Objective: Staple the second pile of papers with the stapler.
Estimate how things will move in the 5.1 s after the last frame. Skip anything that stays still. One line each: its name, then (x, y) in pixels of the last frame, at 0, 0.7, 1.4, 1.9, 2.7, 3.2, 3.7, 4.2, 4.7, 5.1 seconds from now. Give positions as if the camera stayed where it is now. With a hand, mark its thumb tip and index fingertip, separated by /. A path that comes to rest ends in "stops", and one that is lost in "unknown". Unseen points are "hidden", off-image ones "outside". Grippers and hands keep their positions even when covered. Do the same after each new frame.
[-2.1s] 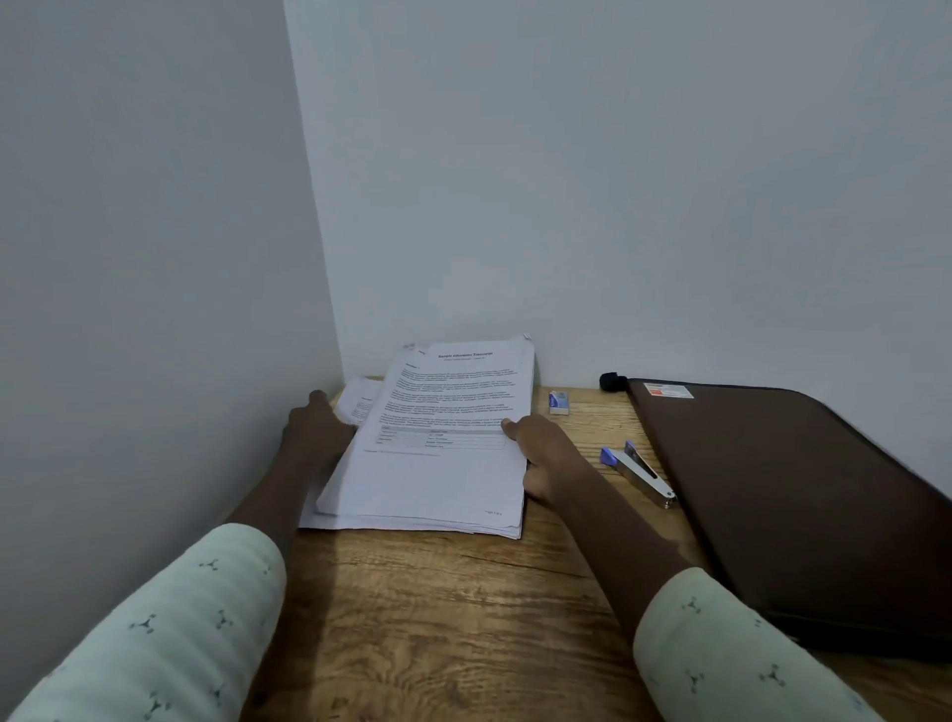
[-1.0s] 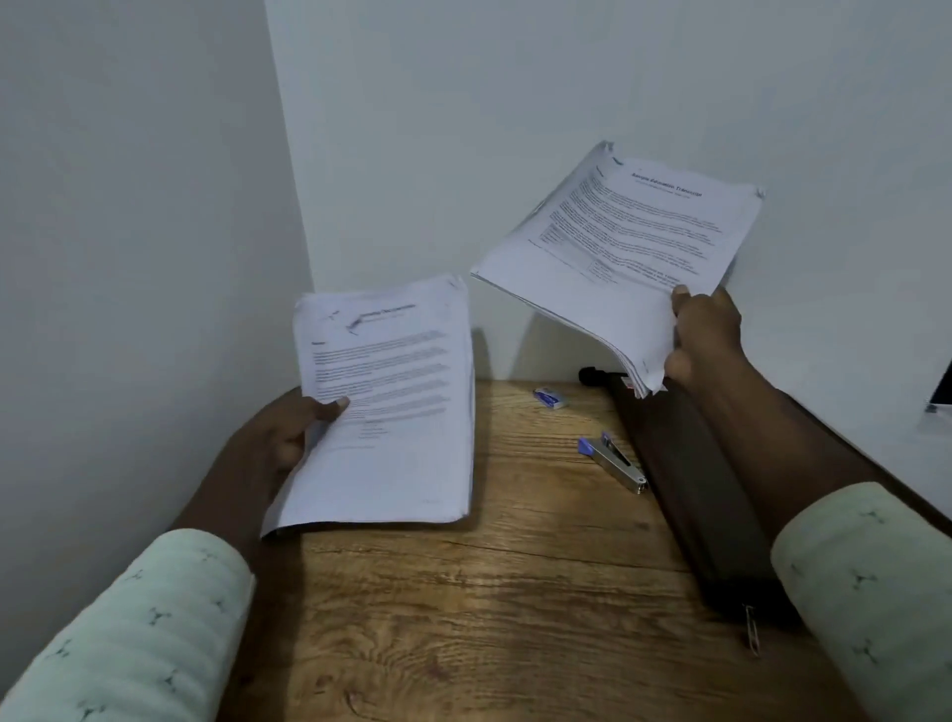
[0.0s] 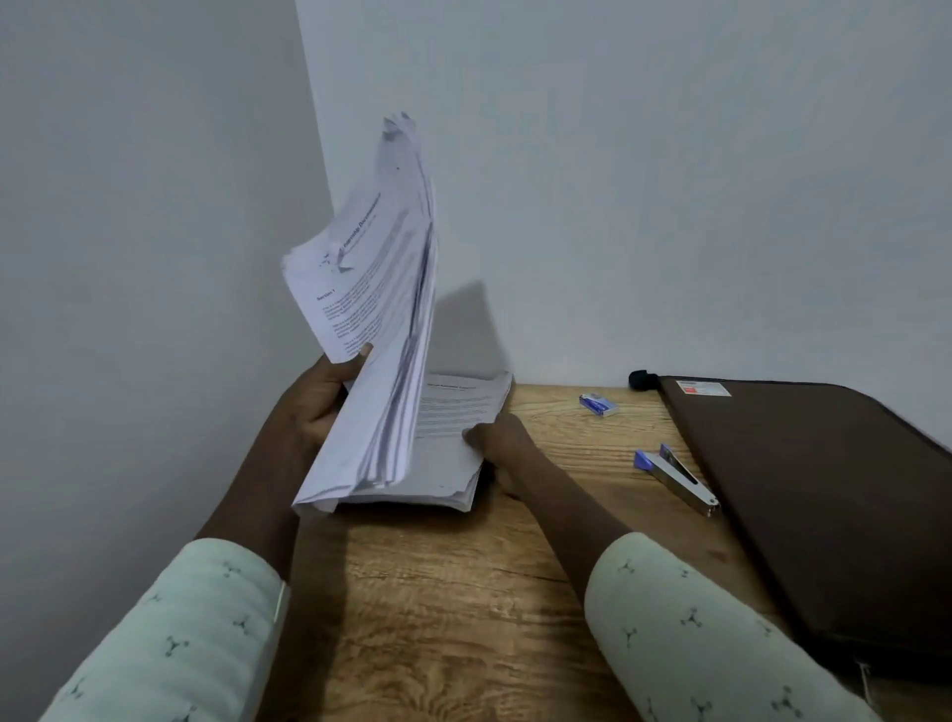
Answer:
stack of printed papers with intact top page: (439, 439) (401, 453) stops
stack of printed papers with torn top page: (372, 320) (479, 364) (617, 349) (645, 389) (647, 518) (657, 530) (651, 526) stops
left hand: (383, 352)/(387, 351) (438, 363)/(440, 334) (565, 292)/(554, 269) (586, 358)/(590, 340) (581, 446)/(578, 421) (632, 480)/(621, 389) (602, 446)/(601, 398) (580, 433)/(586, 404) (614, 463)/(607, 434) (584, 439)/(580, 410)
right hand: (467, 437)/(465, 422) (595, 299)/(537, 345) (683, 324)/(682, 294) (700, 326)/(697, 303) (645, 421)/(635, 425) (598, 414)/(607, 454) (609, 406)/(614, 434) (625, 420)/(678, 367) (616, 418)/(615, 427) (618, 410)/(622, 409)

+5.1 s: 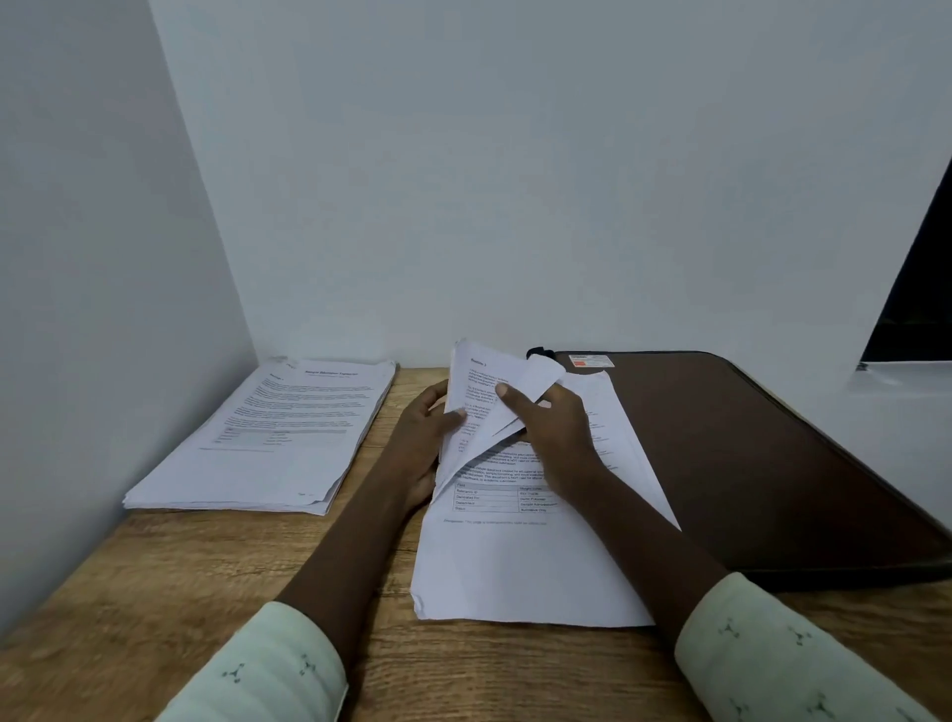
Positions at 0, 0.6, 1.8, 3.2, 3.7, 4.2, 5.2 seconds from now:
left hand: (471, 415)/(470, 389) (488, 406)/(493, 398) (458, 421)/(464, 385) (446, 428)/(457, 386) (485, 413)/(487, 387) (501, 430)/(491, 387) (495, 427)/(496, 401)
right hand: (500, 385)/(507, 384) (524, 388)/(518, 375) (520, 386)/(549, 365) (518, 381)/(535, 381) (514, 387)/(503, 389) (495, 387)/(507, 402) (508, 381)/(501, 392)

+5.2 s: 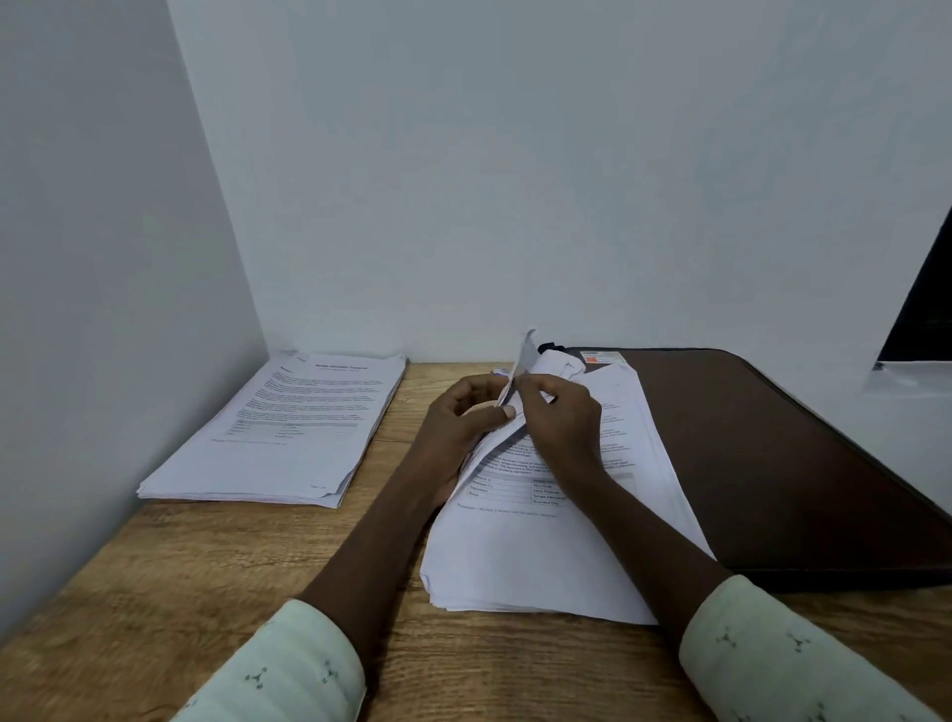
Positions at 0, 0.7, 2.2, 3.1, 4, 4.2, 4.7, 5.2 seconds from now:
left hand: (510, 419)/(510, 394) (477, 417)/(478, 382) (455, 419)/(460, 384) (521, 425)/(494, 397) (488, 403)/(495, 385) (520, 417)/(513, 399) (472, 417)/(484, 392) (512, 432)/(514, 419)
right hand: (523, 373)/(515, 384) (525, 372)/(541, 400) (534, 379)/(553, 384) (521, 376)/(524, 389) (526, 373)/(519, 380) (520, 371)/(518, 382) (536, 370)/(539, 405) (529, 360)/(522, 344)

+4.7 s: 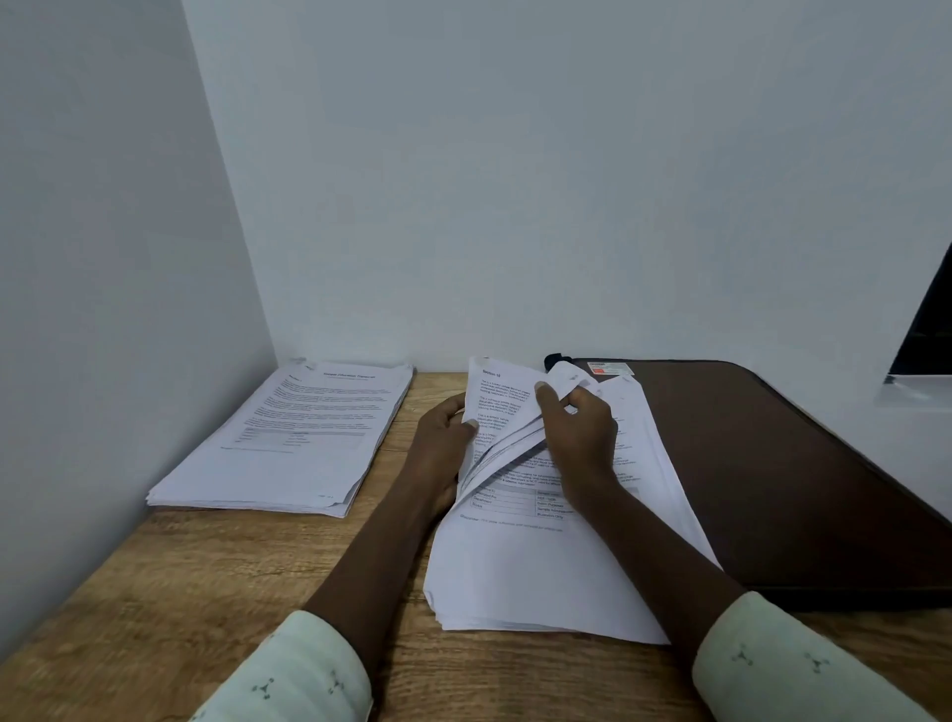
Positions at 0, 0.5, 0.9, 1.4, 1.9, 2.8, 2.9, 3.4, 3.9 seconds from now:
stack of printed papers with torn top page: (553, 502) (554, 500) (524, 381) (497, 264) (501, 299) (496, 344) (492, 339) (484, 380) (485, 352)
left hand: (478, 426)/(490, 401) (518, 442)/(521, 428) (452, 362)/(461, 334) (420, 230)/(408, 198) (427, 268)/(422, 249) (444, 353)/(440, 335) (439, 352)/(436, 331) (400, 251)/(423, 271) (418, 310)/(427, 296)
right hand: (543, 380)/(545, 415) (536, 370)/(529, 353) (585, 335)/(601, 322) (566, 257)/(563, 232) (560, 271)/(562, 255) (541, 321)/(539, 309) (543, 298)/(540, 289) (544, 329)/(534, 309) (539, 332)/(533, 312)

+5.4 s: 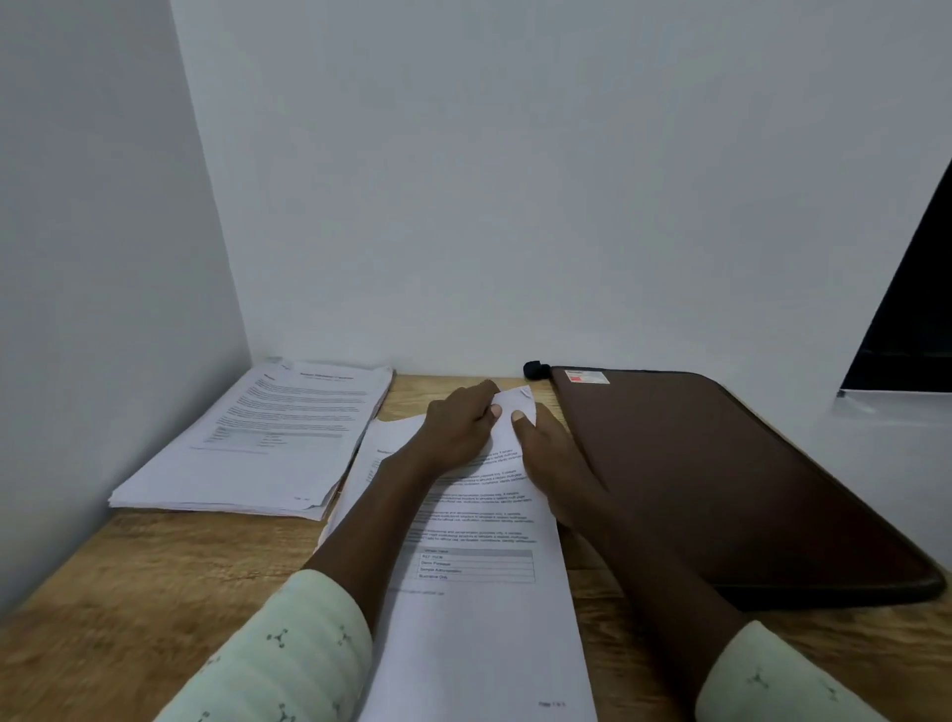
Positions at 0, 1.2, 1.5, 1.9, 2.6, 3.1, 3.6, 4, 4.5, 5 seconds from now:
silver and blue stapler: hidden (574, 427) (569, 429) (567, 431) (559, 432) (553, 426) (544, 431) (540, 418) (533, 422) (515, 422)
left hand: (494, 401)/(487, 414) (491, 405)/(484, 416) (489, 405)/(482, 419) (492, 409)/(501, 410) (505, 398)/(484, 420) (514, 398)/(508, 413) (514, 395)/(519, 395) stops
right hand: (518, 409)/(506, 400) (557, 404)/(543, 394) (577, 410)/(543, 412) (565, 416)/(540, 407) (540, 415)/(525, 419) (542, 426)/(523, 420) (541, 441)/(535, 419) (537, 431)/(533, 409) (524, 431)/(526, 396) (510, 429)/(512, 416)

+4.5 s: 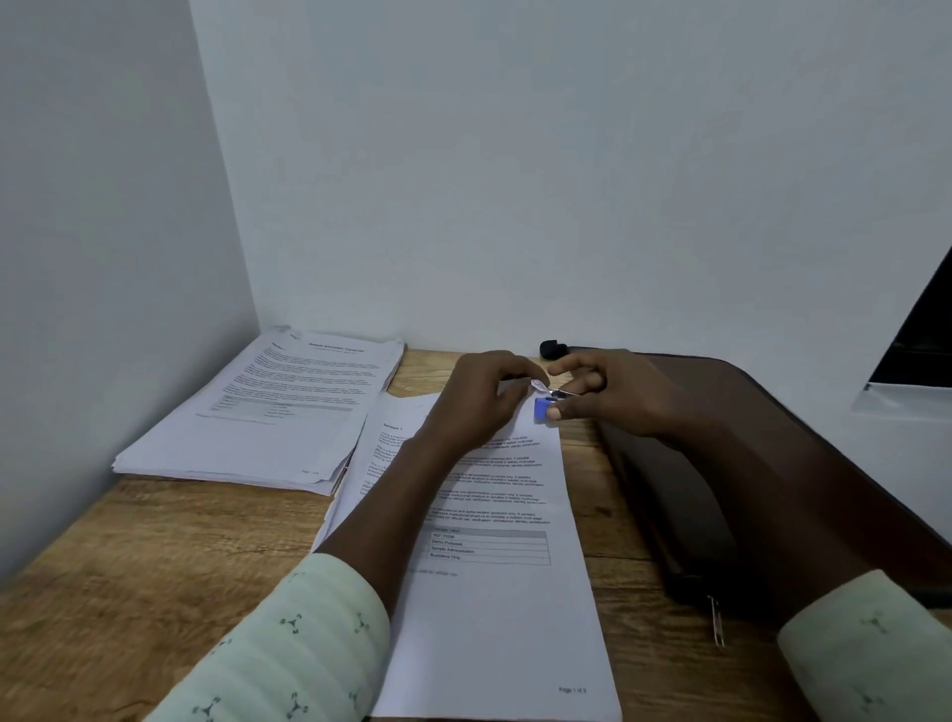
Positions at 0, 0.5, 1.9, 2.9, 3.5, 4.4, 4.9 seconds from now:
stack of printed papers with torn top page: (472, 524) (472, 522) (470, 521) (467, 518) (473, 510) (481, 363) (335, 389)
silver and blue stapler: (555, 403) (536, 403) (530, 410) (566, 433) (586, 457) stops
left hand: (528, 378)/(544, 378) (528, 379)/(540, 374) (522, 420)/(528, 391) (515, 394)/(519, 393) (512, 365)/(513, 350) (406, 309)/(412, 288) (257, 361)/(245, 326)
right hand: (545, 413)/(547, 376) (530, 410)/(532, 396) (524, 408)/(531, 400) (563, 436)/(559, 418) (529, 378)/(527, 414) (556, 330)/(548, 336) (419, 362)/(418, 358)

